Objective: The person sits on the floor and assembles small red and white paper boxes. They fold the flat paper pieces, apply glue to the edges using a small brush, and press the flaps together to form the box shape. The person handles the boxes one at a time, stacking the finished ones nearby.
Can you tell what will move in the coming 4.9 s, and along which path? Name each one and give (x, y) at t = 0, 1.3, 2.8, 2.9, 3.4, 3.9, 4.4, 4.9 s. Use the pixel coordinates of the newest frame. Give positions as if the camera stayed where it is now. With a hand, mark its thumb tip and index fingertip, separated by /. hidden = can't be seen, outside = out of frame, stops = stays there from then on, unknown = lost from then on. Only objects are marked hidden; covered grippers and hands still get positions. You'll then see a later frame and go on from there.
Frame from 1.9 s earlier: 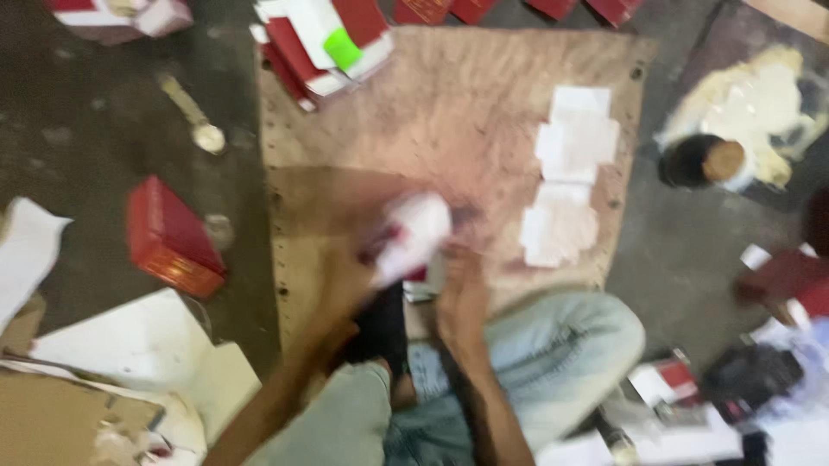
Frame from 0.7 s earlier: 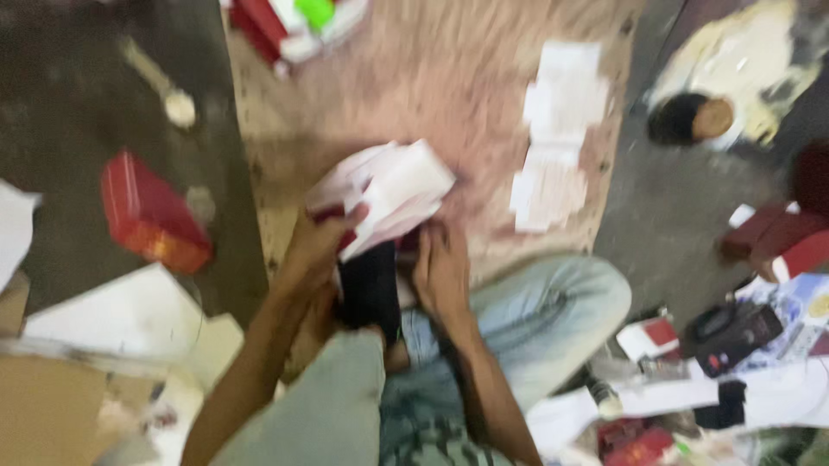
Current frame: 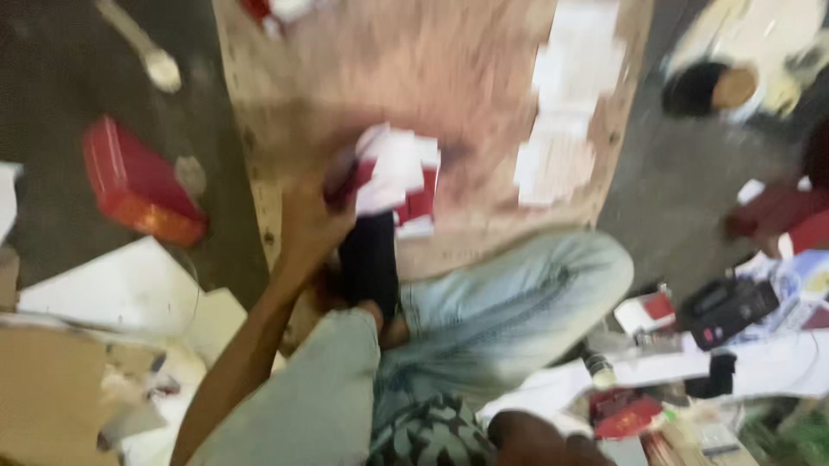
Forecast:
bunch of flat white and red paper box blanks: (380, 171) (396, 204) (374, 164) (389, 198) (391, 185) (368, 170) stops
stack of folded red and white paper pieces: (417, 199) (411, 166) (418, 192) (418, 194) (421, 209) (411, 198) (410, 201) (413, 207)
left hand: (354, 183)/(356, 166) (384, 195)/(379, 174) (359, 180)/(356, 160) (369, 189)/(366, 165) (368, 194)/(364, 165) (342, 176)/(327, 156) (346, 177)/(338, 152) (350, 179)/(340, 153)
right hand: (449, 316)/(439, 282) (439, 198)/(437, 187) (432, 196)/(431, 176) (433, 206)/(430, 185) (441, 215)/(446, 189) (417, 204)/(423, 178) (435, 219)/(426, 192) (431, 223)/(435, 204)

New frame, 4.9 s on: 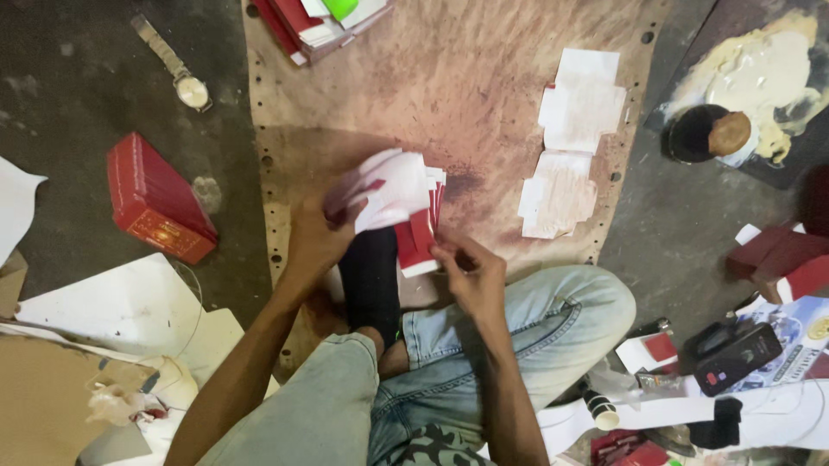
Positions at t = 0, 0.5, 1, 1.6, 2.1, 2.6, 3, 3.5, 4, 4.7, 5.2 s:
bunch of flat white and red paper box blanks: (381, 190) (401, 232) (398, 230) (378, 186) (375, 183) (375, 190) (383, 201) (369, 190) (362, 181) (373, 177) (363, 182)
stack of folded red and white paper pieces: (420, 230) (418, 189) (414, 185) (418, 220) (417, 221) (416, 233) (415, 225) (413, 217) (411, 221) (421, 213) (411, 219)
left hand: (361, 201)/(352, 176) (377, 223)/(368, 203) (381, 220)/(370, 199) (374, 211)/(365, 194) (372, 208)/(371, 189) (367, 205)/(353, 188) (370, 216)/(359, 193) (362, 209)/(350, 185) (359, 208)/(355, 192) (387, 231)/(362, 196) (367, 213)/(349, 188)
right hand: (436, 247)/(441, 229) (453, 225)/(443, 208) (425, 219)/(423, 210) (431, 224)/(426, 213) (429, 225)/(428, 212) (425, 229)/(426, 221) (425, 231)/(428, 207) (417, 230)/(418, 214) (418, 232)/(419, 220) (422, 229)/(424, 213) (414, 229)/(420, 209)

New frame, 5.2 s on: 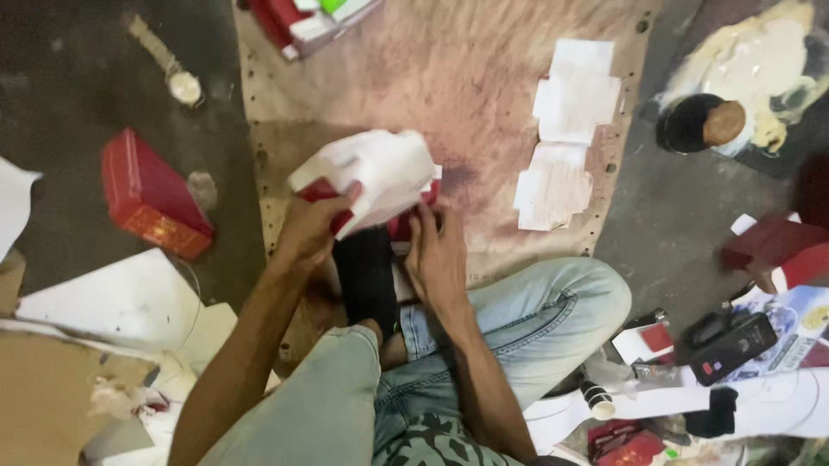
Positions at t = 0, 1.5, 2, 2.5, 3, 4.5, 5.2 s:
stack of folded red and white paper pieces: (413, 214) hidden (415, 198) (419, 196) (413, 203) (415, 199) (417, 197)
left hand: (370, 208)/(351, 184) (371, 179)/(357, 158) (342, 198)/(331, 169) (361, 199)/(352, 181) (363, 193)/(362, 175) (384, 226)/(368, 199) (374, 195)/(361, 171)
right hand: (416, 223)/(421, 204) (405, 184)/(406, 168) (409, 241)/(414, 222) (419, 228)/(419, 212) (417, 223)/(419, 201) (413, 221)/(416, 205) (414, 223)/(421, 200)

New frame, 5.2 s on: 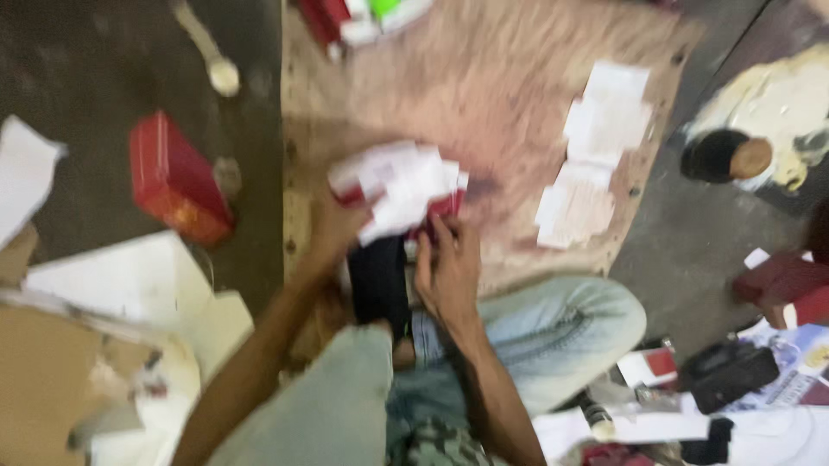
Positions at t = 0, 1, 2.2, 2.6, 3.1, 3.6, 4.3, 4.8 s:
bunch of flat white and red paper box blanks: (394, 188) (382, 189) (395, 217) (376, 180) (379, 190) (379, 188) (373, 186) (362, 174)
left hand: (396, 205)/(382, 178) (387, 206)/(373, 176) (397, 212)/(377, 181) (394, 227)/(374, 201) (380, 215)/(354, 186) (365, 194)/(340, 172) (363, 190)/(341, 171) (370, 202)/(358, 178)
right hand: (434, 237)/(442, 214) (429, 233)/(443, 208) (430, 235)/(440, 214) (426, 240)/(435, 216) (433, 253)/(450, 226) (414, 244)/(439, 216) (442, 238)/(438, 211) (428, 234)/(429, 215)

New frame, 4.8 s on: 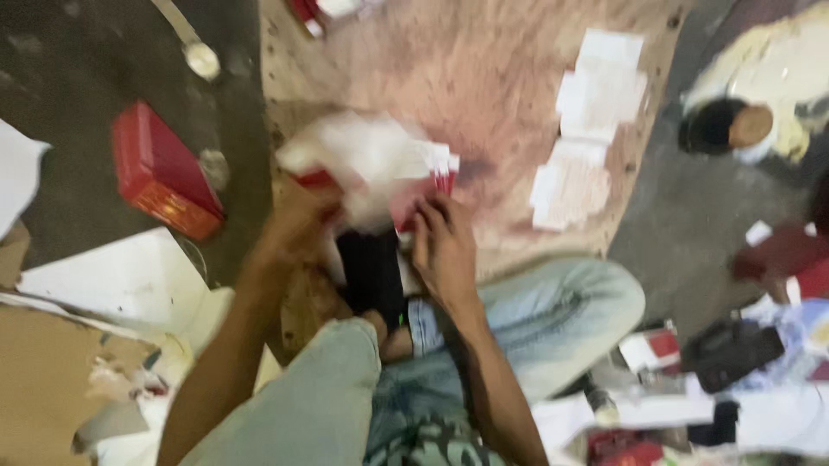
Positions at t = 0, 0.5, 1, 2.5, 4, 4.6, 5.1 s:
bunch of flat white and red paper box blanks: (352, 160) (365, 168) (369, 169) (392, 187) (376, 170) (397, 202) (361, 167)
stack of folded red and white paper pieces: (425, 189) (427, 195) (428, 192) (435, 183) (428, 200) (433, 168) (422, 197)
left hand: (361, 188)/(349, 165) (374, 180)/(370, 165) (383, 186)/(374, 170) (382, 177)/(354, 152) (392, 192)/(379, 172) (389, 191)/(366, 176) (380, 182)/(369, 171)

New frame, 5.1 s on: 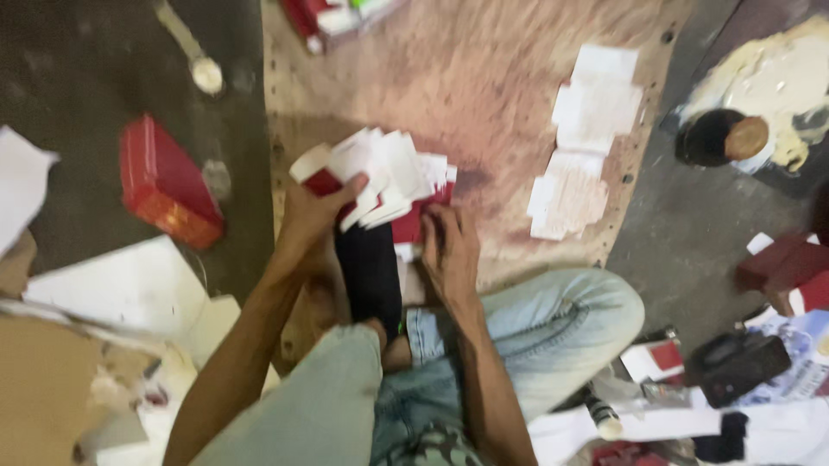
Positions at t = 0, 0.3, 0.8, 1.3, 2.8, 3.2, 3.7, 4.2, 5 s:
bunch of flat white and red paper box blanks: (363, 177) (360, 174) (375, 206) (416, 209) hidden hidden hidden hidden hidden
stack of folded red and white paper pieces: (422, 207) (422, 206) (425, 196) (421, 180) (422, 198) (407, 191) (434, 186) (456, 183) (438, 205)
left hand: (381, 192)/(371, 181) (385, 196)/(372, 186) (403, 209)/(392, 196) (398, 219)/(383, 195) (416, 217)/(400, 135) (350, 175)/(349, 155) (427, 194)/(422, 177) (437, 205)/(445, 160) (422, 236)/(442, 157)
right hand: (431, 219)/(434, 208) (433, 217)/(434, 204) (416, 229)/(429, 213) (426, 232)/(437, 220) (413, 208)/(430, 179) (427, 204)/(431, 166) (442, 182)/(460, 148) (500, 170)/(498, 138) (402, 263)/(435, 189)

